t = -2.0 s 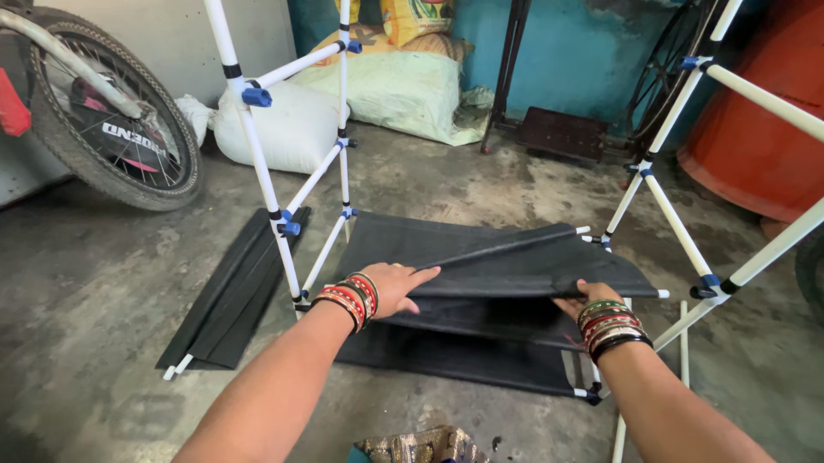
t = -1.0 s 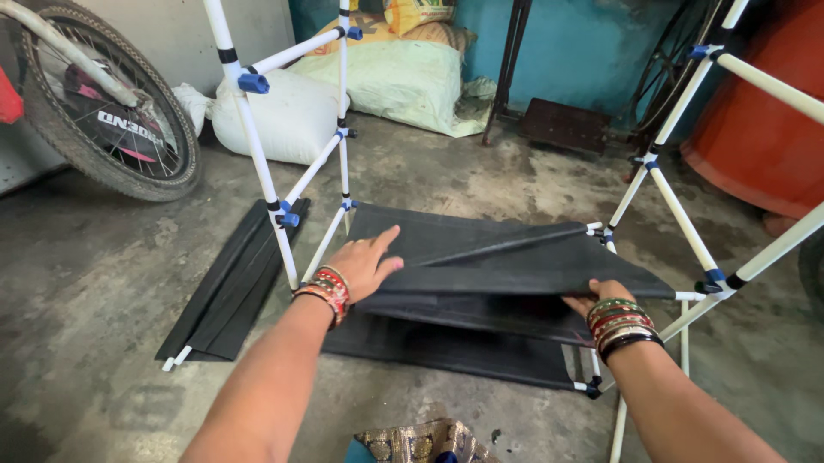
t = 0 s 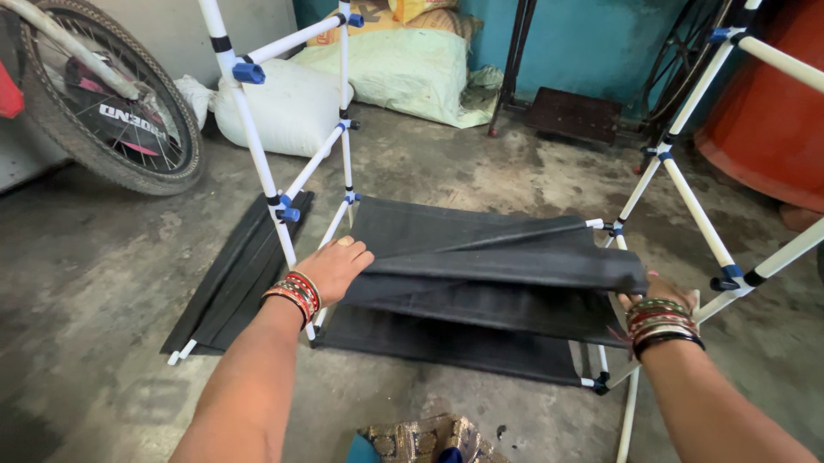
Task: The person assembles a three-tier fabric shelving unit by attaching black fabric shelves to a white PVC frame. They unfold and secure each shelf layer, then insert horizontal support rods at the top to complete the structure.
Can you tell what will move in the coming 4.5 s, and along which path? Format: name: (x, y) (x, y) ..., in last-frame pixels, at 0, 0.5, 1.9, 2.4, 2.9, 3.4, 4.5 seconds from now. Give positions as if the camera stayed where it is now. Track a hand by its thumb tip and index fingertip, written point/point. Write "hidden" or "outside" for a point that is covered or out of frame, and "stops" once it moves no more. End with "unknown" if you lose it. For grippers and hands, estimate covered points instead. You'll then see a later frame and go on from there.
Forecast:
black fabric shelf with white rods: (496, 257) (492, 254) (479, 237) (482, 241) (490, 247) (493, 245) (482, 237)
left hand: (348, 270)/(360, 266) (374, 276)/(372, 255) (347, 191)/(351, 192) (363, 206)/(356, 208) (387, 222)/(374, 214) (380, 225)/(378, 212) (345, 173)/(343, 172)
right hand: (663, 270)/(663, 270) (633, 273)/(621, 277) (609, 304)/(626, 303) (676, 219)/(657, 226) (674, 224)/(638, 222) (669, 247)/(669, 240) (661, 241)/(665, 237)

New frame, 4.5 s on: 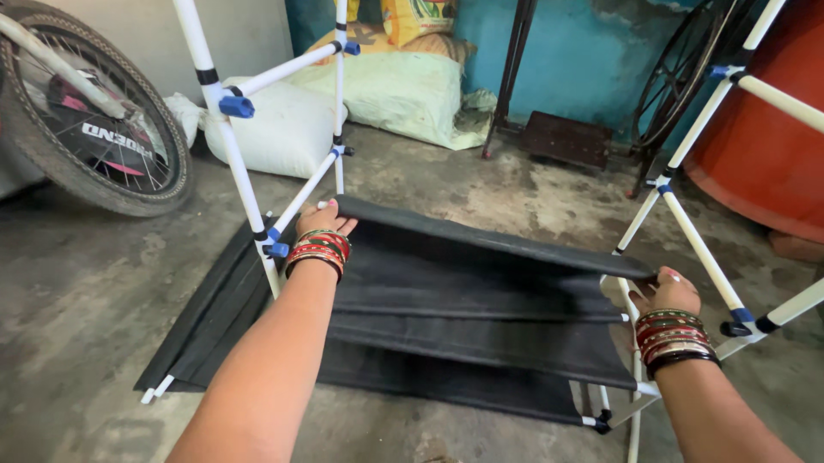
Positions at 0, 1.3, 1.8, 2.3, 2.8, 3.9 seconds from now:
black fabric shelf with white rods: (476, 268) (468, 276) (452, 265) (440, 262) stops
white PVC rack frame with blue connectors: (463, 340) (463, 340) (460, 339) (450, 329) (447, 333) (439, 333)
left hand: (334, 201)/(332, 200) (338, 180)/(333, 180) (327, 144)/(315, 142) (335, 148)/(325, 144) (333, 150)/(327, 149) (331, 153)/(326, 152)
right hand: (663, 273)/(666, 268) (453, 219)/(447, 202) (454, 207)/(444, 185) (450, 207)/(439, 187) (451, 206)/(439, 187) (449, 196)/(440, 183)

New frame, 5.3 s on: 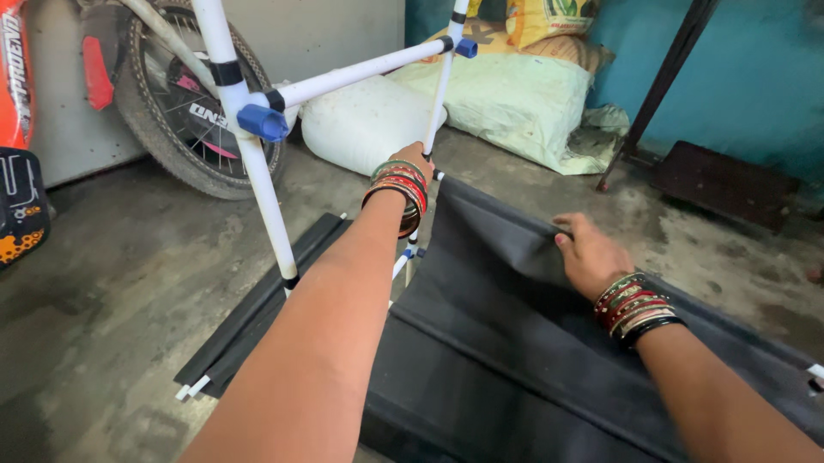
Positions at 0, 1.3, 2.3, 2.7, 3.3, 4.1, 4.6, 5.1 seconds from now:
black fabric shelf with white rods: (541, 322) (604, 328) (576, 303) (567, 300) (560, 298) (550, 288) (575, 303) (575, 303)
white PVC rack frame with blue connectors: (502, 412) (573, 441) (539, 416) (513, 414) (510, 416) (518, 411) (566, 446) (565, 428)
left hand: (427, 162)/(423, 158) (502, 178)/(499, 158) outside outside outside outside (582, 191)/(561, 170) (429, 146)/(419, 145)
right hand: (558, 237)/(561, 218) outside outside outside outside outside outside outside

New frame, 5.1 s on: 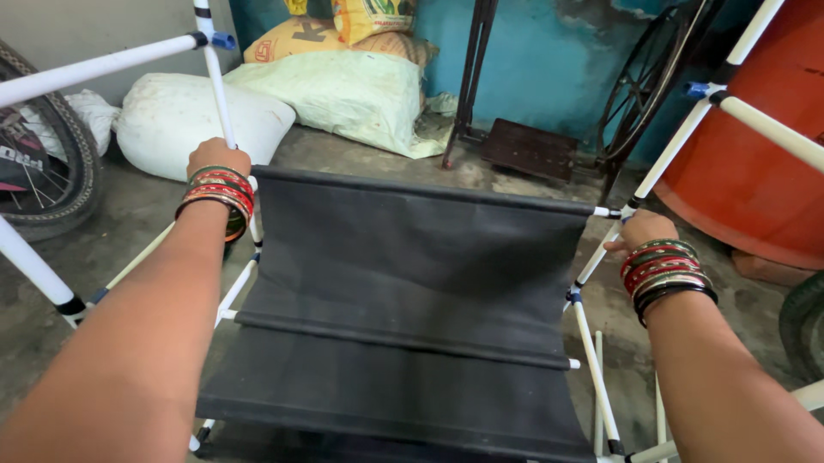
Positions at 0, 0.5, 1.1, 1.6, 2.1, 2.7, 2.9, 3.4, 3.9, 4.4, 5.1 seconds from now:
black fabric shelf with white rods: (412, 270) (412, 270) (428, 264) (421, 270) (426, 274) (434, 298) (441, 278) (431, 273) (419, 279) (421, 283) (409, 289)
white PVC rack frame with blue connectors: (399, 386) (396, 391) (396, 398) (396, 398) (396, 398) (396, 398) (396, 398) (399, 370) (390, 372) stops
left hand: (237, 153)/(229, 153) (251, 173)/(209, 142) (256, 311)/(256, 296) (235, 326)/(244, 313) (233, 354)/(230, 331) (213, 336)/(211, 315) (123, 352)/(123, 331) (150, 301)/(152, 276) stops
right hand: (609, 244)/(628, 236) (615, 224)/(626, 219) (539, 318)/(563, 298) (559, 344)/(561, 332) (590, 350)/(592, 337) (572, 337)/(561, 325) (571, 340)/(559, 328) (561, 346)/(548, 337) (545, 352)/(532, 340) (553, 356)/(539, 346) (561, 325)/(552, 329)

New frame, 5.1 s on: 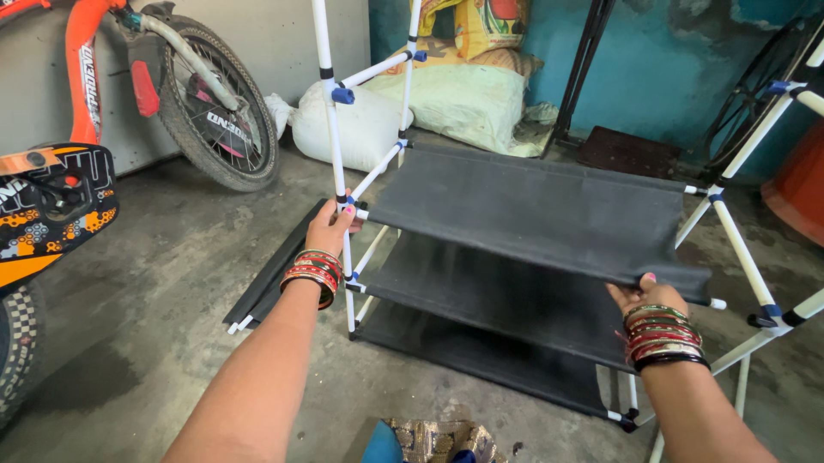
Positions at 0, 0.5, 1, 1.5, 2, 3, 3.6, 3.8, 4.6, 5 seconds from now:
black fabric shelf with white rods: (528, 215) (529, 210) (541, 214) (555, 216) (527, 211) (526, 211) (525, 212) (523, 211) (525, 210) (532, 207)
white PVC rack frame with blue connectors: (496, 293) (494, 291) (501, 296) (512, 293) (510, 298) (509, 299) (509, 300) (508, 299) (510, 297) (523, 297)
left hand: (351, 209)/(351, 194) (353, 207)/(353, 195) (344, 218)/(324, 202) (630, 258)/(649, 239) (729, 308)/(761, 296) (732, 318)/(748, 315) (735, 316)/(750, 308) (737, 316)/(752, 309) (741, 330)/(767, 302) (558, 248)/(555, 221)
right hand: (649, 277)/(640, 280) (650, 270)/(639, 271) (674, 271)/(654, 272) (790, 328)/(818, 337) (775, 321)/(777, 310) (777, 315)/(782, 309) (773, 315)/(784, 311) (770, 315)/(781, 312) (771, 313)/(774, 305) (773, 310)/(780, 300)

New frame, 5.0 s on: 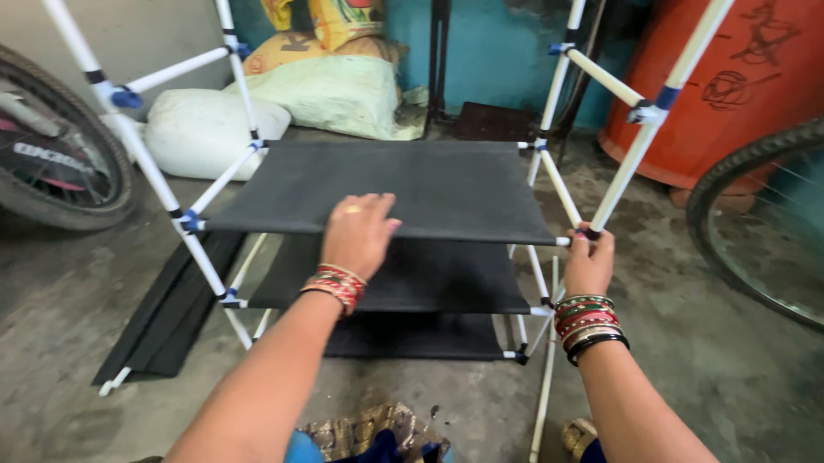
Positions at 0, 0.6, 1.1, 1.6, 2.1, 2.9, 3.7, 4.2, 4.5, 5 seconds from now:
white PVC rack frame with blue connectors: (393, 274) (389, 274) (379, 270) (378, 271) (374, 272) (376, 274) (385, 268) (385, 277) (387, 277) (382, 267)
left hand: (396, 222)/(389, 197) (117, 209)/(159, 202) (130, 175)/(195, 186) (143, 172)/(204, 184) (135, 174)/(194, 182) (124, 173)/(184, 179) (175, 244)/(214, 244) (119, 286)/(158, 283) (188, 272)/(234, 270) (171, 288)/(201, 286)
right hand: (579, 237)/(583, 228) (623, 216)/(579, 213) (609, 183)/(554, 201) (598, 182)/(550, 201) (591, 183)/(553, 202) (596, 188)/(560, 192) (605, 231)/(571, 243) (633, 284)/(591, 281) (582, 278)/(541, 281) (461, 284)/(458, 302)

